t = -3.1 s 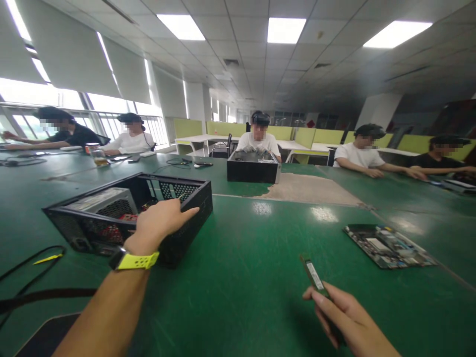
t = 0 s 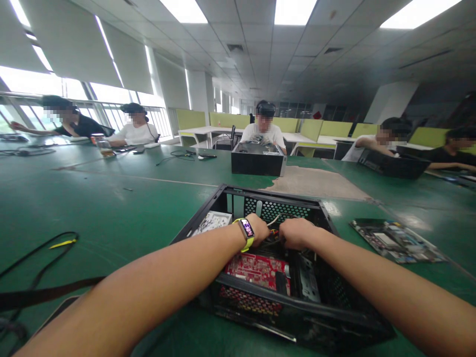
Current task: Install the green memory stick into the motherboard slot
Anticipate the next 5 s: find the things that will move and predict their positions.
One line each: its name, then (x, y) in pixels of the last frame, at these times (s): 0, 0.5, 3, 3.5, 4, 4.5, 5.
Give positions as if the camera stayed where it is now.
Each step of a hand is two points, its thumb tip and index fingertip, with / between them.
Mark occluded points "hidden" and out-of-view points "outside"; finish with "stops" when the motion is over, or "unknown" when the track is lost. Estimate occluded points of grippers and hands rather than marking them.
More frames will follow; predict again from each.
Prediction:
dark motherboard: (396, 241) (396, 241) (392, 238) (354, 275) (303, 306) (302, 310) (304, 310)
right hand: (289, 244)/(286, 242) (288, 248)/(285, 242) (386, 252)/(393, 256) (316, 280)/(325, 294) (291, 263)/(293, 262) (296, 269)/(296, 271) (299, 269)/(299, 273)

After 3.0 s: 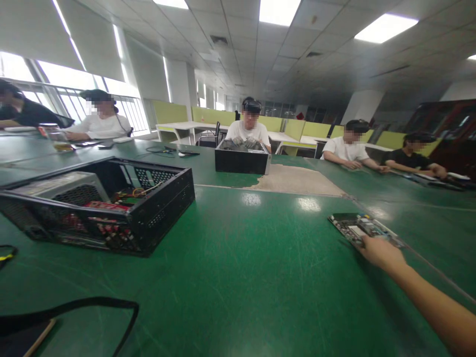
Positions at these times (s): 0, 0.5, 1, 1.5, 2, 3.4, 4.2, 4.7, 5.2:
green memory stick: hidden hidden (280, 256) (282, 260) (284, 260) (282, 258) (283, 257) (262, 296) (232, 350)
dark motherboard: (364, 231) (334, 269) (289, 304) (289, 310) (291, 309) (287, 311) (286, 309) (285, 302) (288, 297)
right hand: (359, 243)/(365, 247) (299, 277)/(307, 289) (275, 262)/(277, 261) (280, 267)/(280, 269) (282, 267)/(283, 271) (280, 263)/(280, 269) (283, 262)/(280, 251) (244, 351)/(239, 351) (253, 339)/(248, 331)

